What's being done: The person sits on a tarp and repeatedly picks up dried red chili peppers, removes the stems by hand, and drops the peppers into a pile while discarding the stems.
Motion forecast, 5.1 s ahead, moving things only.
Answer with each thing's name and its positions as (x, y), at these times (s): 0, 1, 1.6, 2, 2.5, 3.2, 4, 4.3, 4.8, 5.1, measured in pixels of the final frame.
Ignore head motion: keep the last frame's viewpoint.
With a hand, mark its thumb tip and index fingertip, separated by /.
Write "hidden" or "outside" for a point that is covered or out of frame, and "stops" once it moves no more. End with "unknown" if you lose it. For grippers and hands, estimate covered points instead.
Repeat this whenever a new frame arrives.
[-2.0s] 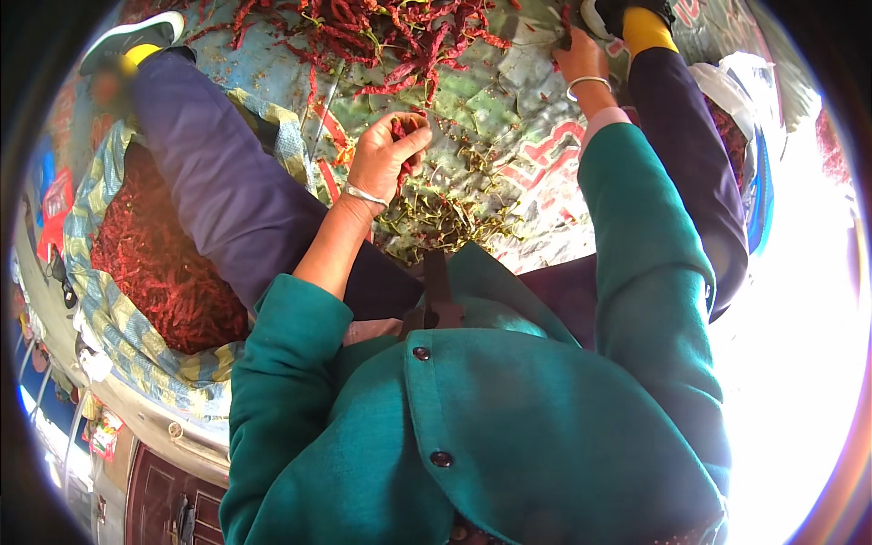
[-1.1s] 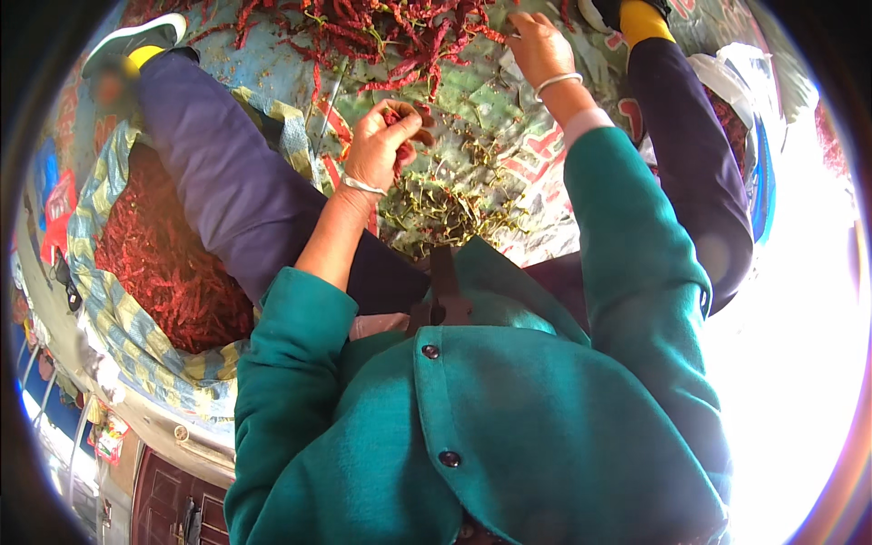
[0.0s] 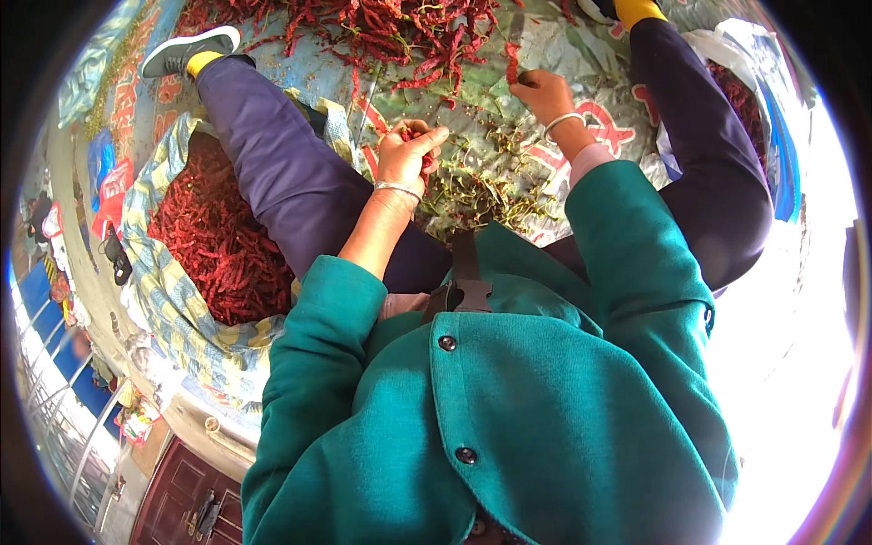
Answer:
bunch of dried red chilies: (420, 150) (432, 137) (405, 144) (430, 146) (414, 144) (409, 142) (401, 138) (422, 140) (403, 126) (399, 131)
left hand: (443, 130)/(424, 130) (452, 134)/(443, 128) (413, 119)/(406, 119) (445, 128)/(443, 118) (424, 123)/(424, 122) (427, 118)/(421, 116) (412, 110)/(410, 109) (442, 118)/(438, 116) (419, 105)/(410, 105) (407, 108)/(407, 106)
right hand: (513, 89)/(516, 76) (448, 120)/(447, 113) (449, 84)/(438, 78) (443, 119)/(438, 117) (474, 111)/(468, 108) (436, 132)/(442, 129) (456, 86)/(461, 82) (453, 130)/(451, 127) (480, 100)/(473, 104) (454, 72)/(463, 65)

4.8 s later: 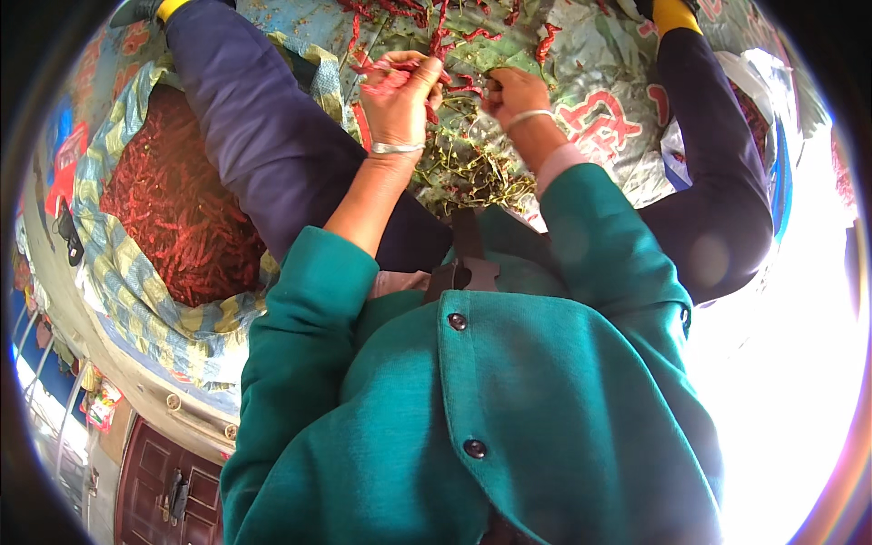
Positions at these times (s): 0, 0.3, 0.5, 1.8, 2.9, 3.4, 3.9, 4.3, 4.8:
bunch of dried red chilies: (413, 84) (403, 89) (403, 91) (403, 91) (411, 94) (422, 106) (398, 91) (403, 88) (398, 97)
left hand: (436, 63)/(425, 62) (416, 65)/(416, 62) (420, 66)/(413, 65) (415, 71)/(417, 71) (415, 70)/(418, 73) (444, 85)/(436, 83) (408, 70)/(409, 70) (413, 73)/(413, 70) (410, 76)/(408, 74)
right hand: (492, 68)/(482, 70) (469, 33)/(478, 28) (468, 24)/(463, 20) (479, 56)/(491, 57) (473, 94)/(478, 93) (473, 73)/(471, 58) (500, 73)/(495, 78) (472, 75)/(469, 61) (454, 73)/(454, 61)

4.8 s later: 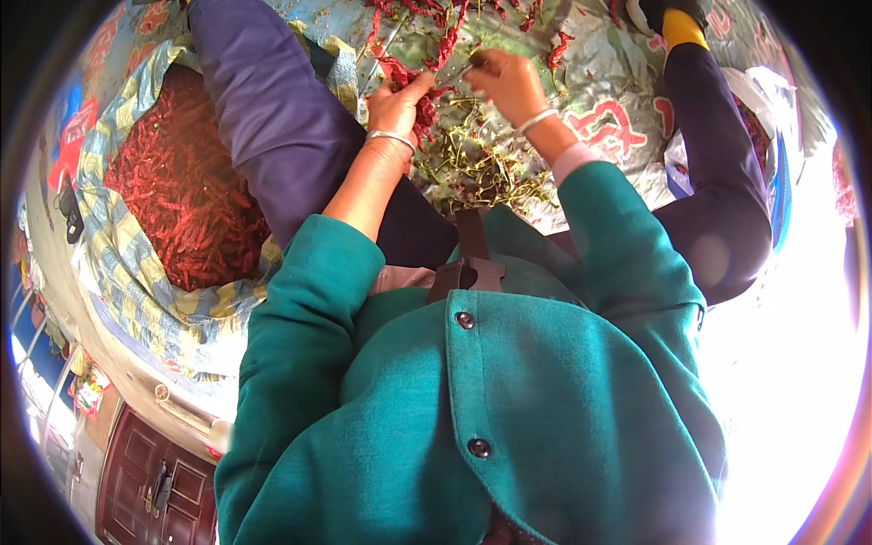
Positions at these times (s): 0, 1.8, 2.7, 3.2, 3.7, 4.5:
bunch of dried red chilies: (414, 95) (430, 92) (375, 61) hidden hidden hidden
left hand: (427, 76)/(425, 74) (451, 79)/(447, 72) (395, 49)/(384, 37) (185, 230)/(163, 231) (175, 276)/(156, 275) (446, 95)/(454, 97)
right hand: (469, 76)/(470, 64) (486, 86)/(482, 76) (493, 107)/(504, 111) (444, 41)/(454, 26) (450, 72)/(447, 60) (452, 105)/(456, 74)

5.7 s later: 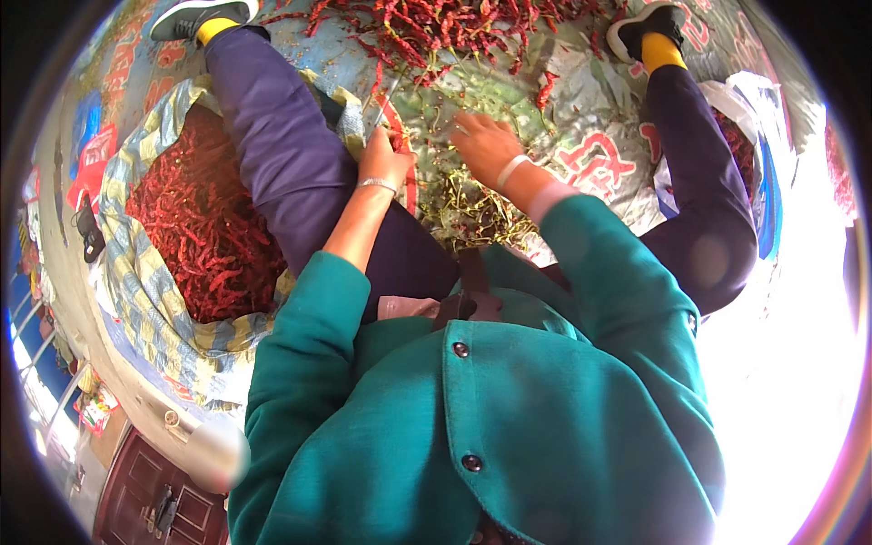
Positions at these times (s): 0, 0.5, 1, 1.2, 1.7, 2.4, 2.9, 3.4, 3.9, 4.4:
bunch of dried red chilies: (399, 142) (451, 118) (485, 103) (470, 116) (357, 108) (417, 121) (435, 137) (426, 156) (412, 138) (396, 124)
orange-red dried chili: (545, 90) (545, 90) (545, 90) (551, 78) (584, 85) stops
small orange-red chili piece: hidden hidden (560, 103) (572, 102) (599, 95) stops
left hand: (414, 152)/(394, 140) (469, 122)/(450, 117) (500, 109)/(492, 100) (482, 122)/(478, 122) (383, 102)/(367, 103) (431, 116)/(426, 119) (449, 135)/(445, 138) (439, 152)/(439, 153) (425, 129)/(420, 133) (416, 125)/(411, 121)
right hand: (464, 153)/(449, 140) (504, 185)/(488, 164) (516, 166)/(500, 149) (536, 112)/(535, 92) (481, 81)/(479, 64) (487, 102)/(477, 81) (452, 154)/(450, 154) (461, 128)/(451, 123) (439, 142)/(440, 132) (442, 114)/(446, 113)

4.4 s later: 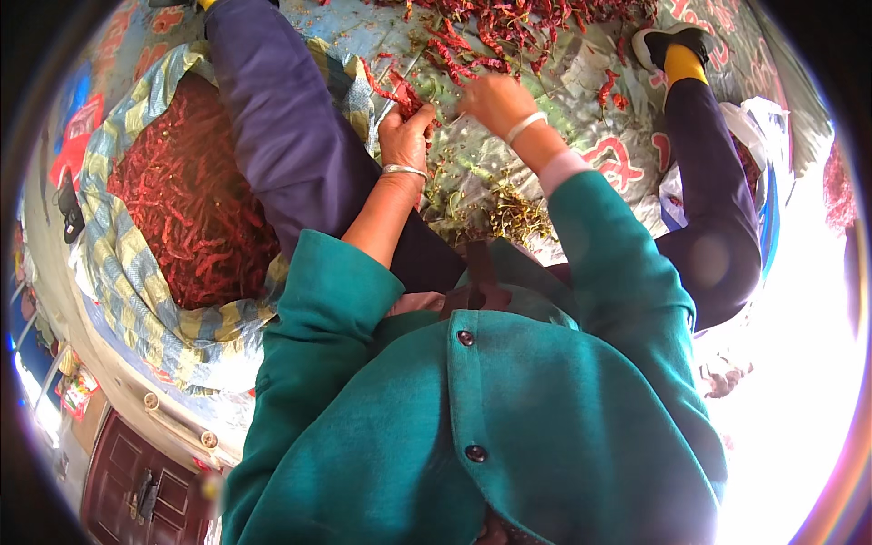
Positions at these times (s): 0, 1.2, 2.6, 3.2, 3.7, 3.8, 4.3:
bunch of dried red chilies: (409, 106) (424, 107) (424, 106) (434, 117) (440, 125) (444, 128) (470, 157)
left hand: (431, 110)/(425, 105) (447, 109)/(442, 118) (452, 103)/(454, 91) (451, 113)/(450, 109) (455, 126)/(459, 115) (468, 130)/(470, 125) (494, 176)/(485, 173)
right hand: (456, 101)/(460, 99) (519, 101)/(518, 95) (484, 104)/(474, 101) (467, 127)/(465, 111) (485, 129)/(477, 119) (494, 120)/(485, 111) (531, 107)/(522, 106)

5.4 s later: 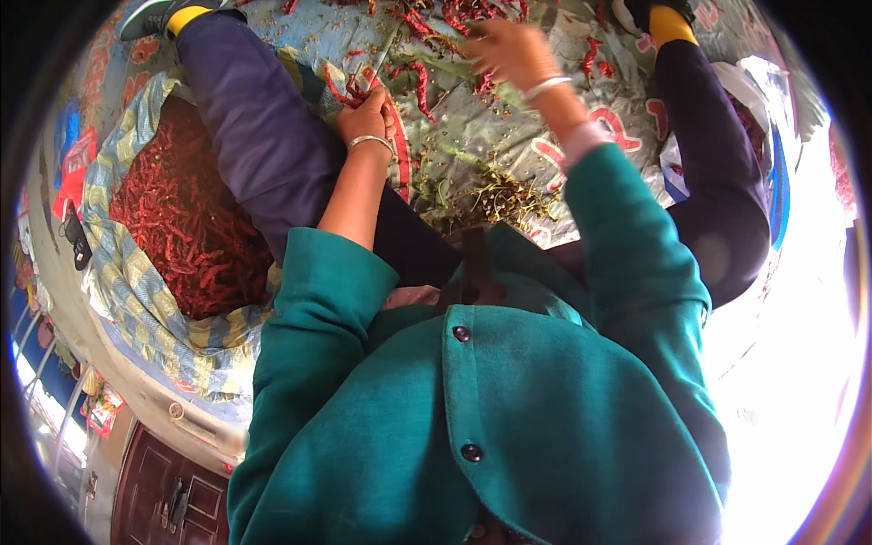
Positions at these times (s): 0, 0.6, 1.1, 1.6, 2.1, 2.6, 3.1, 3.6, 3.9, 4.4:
bunch of dried red chilies: (360, 95) (418, 116) (405, 104) (401, 109) (418, 101) (431, 93) (418, 75) (424, 75) (442, 40) (463, 110)
dark red wrinkled chili: (485, 82) (485, 82) (485, 82) (487, 78) (486, 106) (506, 107) hidden hidden hidden hidden
left hand: (382, 87)/(382, 99) (442, 109)/(447, 108) (430, 115)/(428, 121) (418, 90)/(421, 90) (452, 84)/(450, 85) (455, 74)/(464, 72) (457, 78)/(446, 72) (456, 64)/(451, 71) (478, 43)/(470, 47) (490, 125)/(482, 124)
right hand: (469, 50)/(467, 40) (446, 100)/(440, 98) (529, 105)/(517, 101) (492, 58)/(488, 49) (479, 74)/(468, 59) (487, 64)/(468, 57) (487, 51)/(476, 46) (478, 81)/(470, 82) (557, 65)/(556, 66) (616, 68)/(624, 66)

